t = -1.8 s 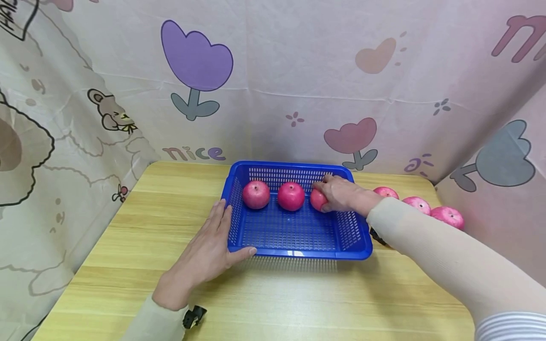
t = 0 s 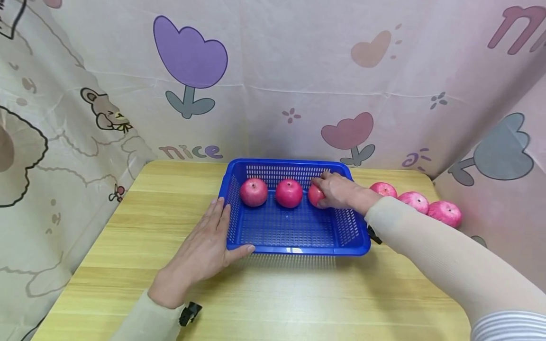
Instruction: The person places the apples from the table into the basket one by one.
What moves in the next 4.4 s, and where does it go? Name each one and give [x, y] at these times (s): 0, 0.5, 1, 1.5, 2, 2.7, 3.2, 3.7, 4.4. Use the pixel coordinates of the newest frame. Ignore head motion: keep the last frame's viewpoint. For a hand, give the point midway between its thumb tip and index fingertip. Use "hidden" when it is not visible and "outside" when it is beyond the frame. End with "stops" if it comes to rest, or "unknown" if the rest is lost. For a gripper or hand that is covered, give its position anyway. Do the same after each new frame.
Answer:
right hand: [310, 193] [311, 190] [320, 179] [351, 178] [385, 197] [389, 219] [384, 222] [377, 220] [378, 221]

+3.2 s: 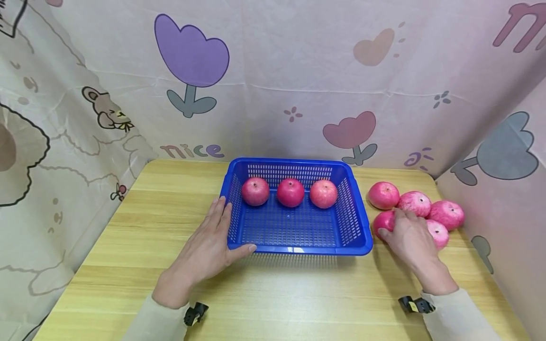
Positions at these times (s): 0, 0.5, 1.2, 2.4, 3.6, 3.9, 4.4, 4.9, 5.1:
dark red apple: [388, 225] [384, 225] [384, 224] [349, 182] [278, 208] [274, 210] stops
right hand: [386, 222] [380, 220] [380, 220] [344, 180] [267, 210] [264, 214] stops

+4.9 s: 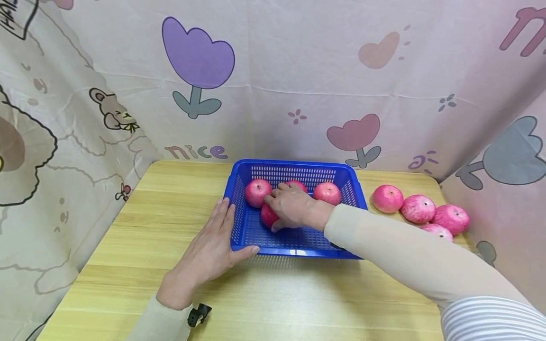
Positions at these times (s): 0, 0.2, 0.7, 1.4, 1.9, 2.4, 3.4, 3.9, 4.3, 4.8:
right hand: [265, 218] [266, 218] [267, 216] [267, 215] [266, 211] [285, 194] [375, 171] [386, 184] [383, 190] [381, 193]

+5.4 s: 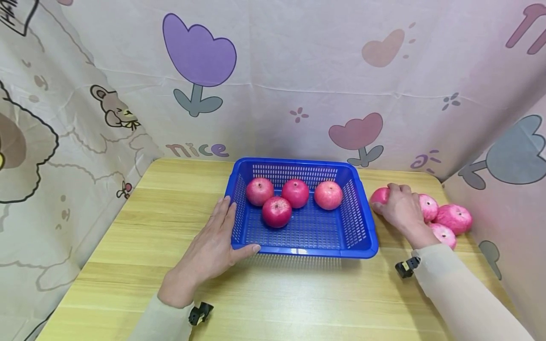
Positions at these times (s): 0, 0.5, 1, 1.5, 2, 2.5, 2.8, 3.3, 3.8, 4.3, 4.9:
pinkish red apple: [383, 200] [383, 200] [384, 200] [391, 187] [358, 177] [326, 197] [318, 205] [313, 213] stops
right hand: [381, 195] [379, 195] [381, 194] [387, 182] [353, 175] [317, 195] [309, 204] [303, 212] stops

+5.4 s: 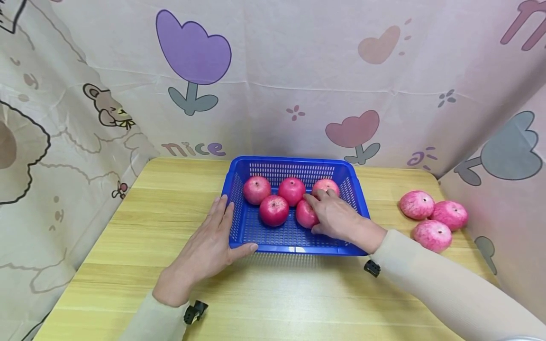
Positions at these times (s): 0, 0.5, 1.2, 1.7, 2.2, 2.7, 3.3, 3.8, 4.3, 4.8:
pale pink mottled apple: [432, 236] [432, 236] [432, 236] [432, 236] [432, 236] [432, 236] [432, 236] [431, 235] [430, 235] [420, 236]
right hand: [303, 214] [303, 212] [304, 213] [303, 213] [303, 211] [310, 200] [361, 186] [410, 204] [431, 224] [422, 228]

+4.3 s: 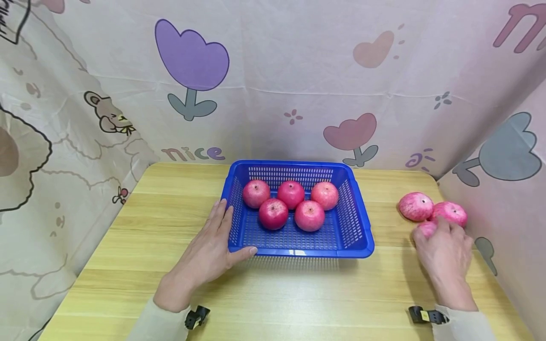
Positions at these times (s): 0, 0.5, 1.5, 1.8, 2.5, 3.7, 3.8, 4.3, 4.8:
pale pink mottled apple: [429, 236] [419, 238] [404, 227] [397, 202] [294, 193] [249, 229] stops
right hand: [430, 225] [421, 229] [402, 219] [393, 196] [287, 191] [238, 224] [238, 227] [238, 229] [237, 231]

